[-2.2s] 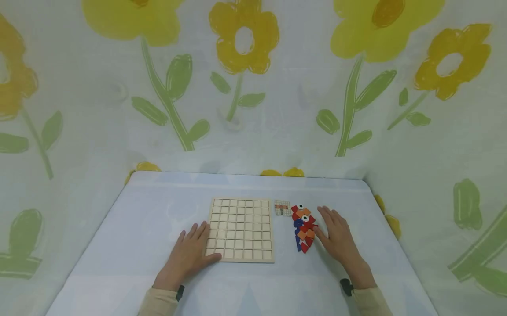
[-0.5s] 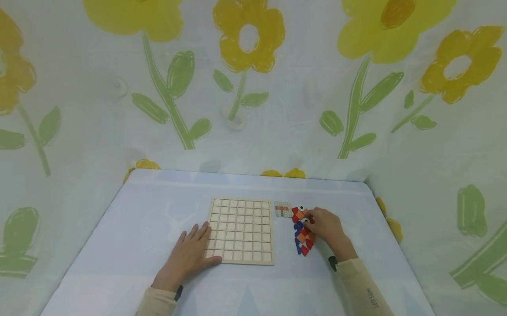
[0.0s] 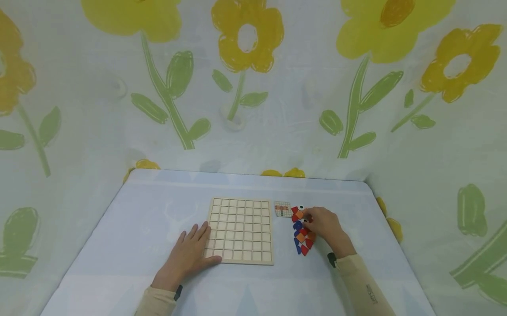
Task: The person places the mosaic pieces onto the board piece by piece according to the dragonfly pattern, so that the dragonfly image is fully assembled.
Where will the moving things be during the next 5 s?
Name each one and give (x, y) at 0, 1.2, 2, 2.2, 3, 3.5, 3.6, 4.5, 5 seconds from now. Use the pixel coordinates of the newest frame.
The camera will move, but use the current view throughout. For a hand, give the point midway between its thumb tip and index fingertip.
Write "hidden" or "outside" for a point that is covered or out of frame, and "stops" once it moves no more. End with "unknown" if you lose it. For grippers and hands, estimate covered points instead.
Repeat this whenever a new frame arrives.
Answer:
white eye tile: (306, 220) (300, 218) (264, 208) (251, 208) (233, 208) stops
right hand: (302, 224) (297, 222) (261, 211) (249, 211) (229, 211) (229, 211) (229, 211) (230, 210) (254, 206)

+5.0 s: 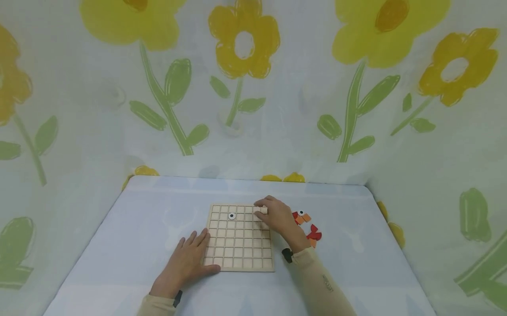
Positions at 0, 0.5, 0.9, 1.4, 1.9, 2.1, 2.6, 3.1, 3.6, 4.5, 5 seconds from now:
white eye tile: (301, 212) (302, 212) (302, 212) (303, 212) (302, 211) (302, 211) (299, 206) (283, 206) (259, 207) (243, 214) (241, 216)
right hand: (253, 211) (284, 206) (300, 209) (298, 215) (299, 214) (299, 213) (293, 209) (277, 209) (255, 208) (238, 217) (236, 217)

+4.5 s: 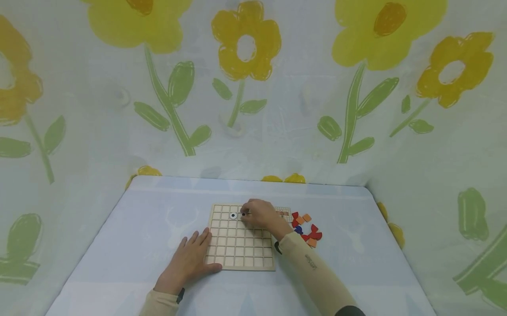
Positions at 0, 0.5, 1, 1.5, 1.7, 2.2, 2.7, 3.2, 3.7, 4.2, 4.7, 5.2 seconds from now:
red quarter-circle tile: (295, 215) (295, 215) (295, 215) (295, 215) (295, 215) (295, 215) (295, 215) (295, 213) (296, 211) (297, 210) (288, 209) (263, 215)
right hand: (239, 217) (238, 217) (237, 218) (238, 219) (239, 219) (266, 213) (293, 212) (292, 216) (292, 215) (293, 215) (284, 212) (259, 217)

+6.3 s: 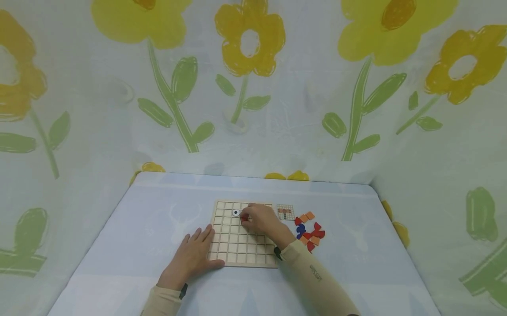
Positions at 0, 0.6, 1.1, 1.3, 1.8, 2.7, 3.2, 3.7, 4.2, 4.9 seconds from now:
red quarter-circle tile: (298, 220) (298, 220) (298, 220) (298, 220) (298, 220) (298, 219) (298, 219) (294, 225) (288, 232) (278, 226)
right hand: (239, 222) (239, 223) (239, 223) (239, 223) (258, 218) (296, 222) (294, 223) (289, 230) (286, 237) (277, 229)

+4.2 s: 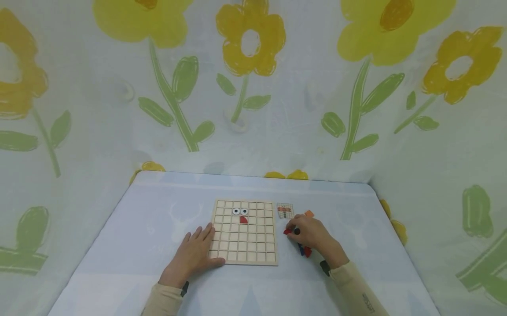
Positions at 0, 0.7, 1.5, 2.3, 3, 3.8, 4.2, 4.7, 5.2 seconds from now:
red quarter-circle tile: (288, 231) (278, 224) (252, 219) (240, 215) (236, 218) stops
right hand: (286, 235) (277, 228) (250, 222) (236, 218) (232, 221) (233, 222) (236, 219) (267, 214) (305, 214)

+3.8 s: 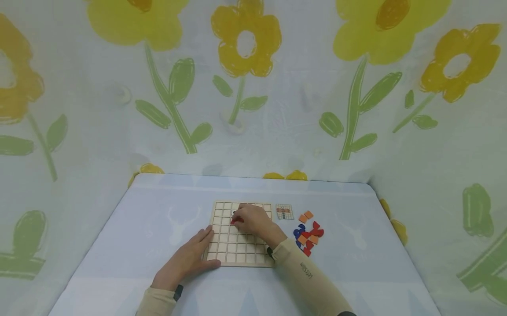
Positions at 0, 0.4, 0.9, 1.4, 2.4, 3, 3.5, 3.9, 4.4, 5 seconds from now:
red quarter-circle tile: (316, 226) (316, 226) (316, 226) (316, 224) (316, 221) (314, 220) (300, 217) (276, 218) (251, 217) (234, 226)
right hand: (231, 223) (234, 221) (265, 215) (304, 215) (312, 226) (310, 227) (296, 223) (273, 221) (248, 221) (229, 229)

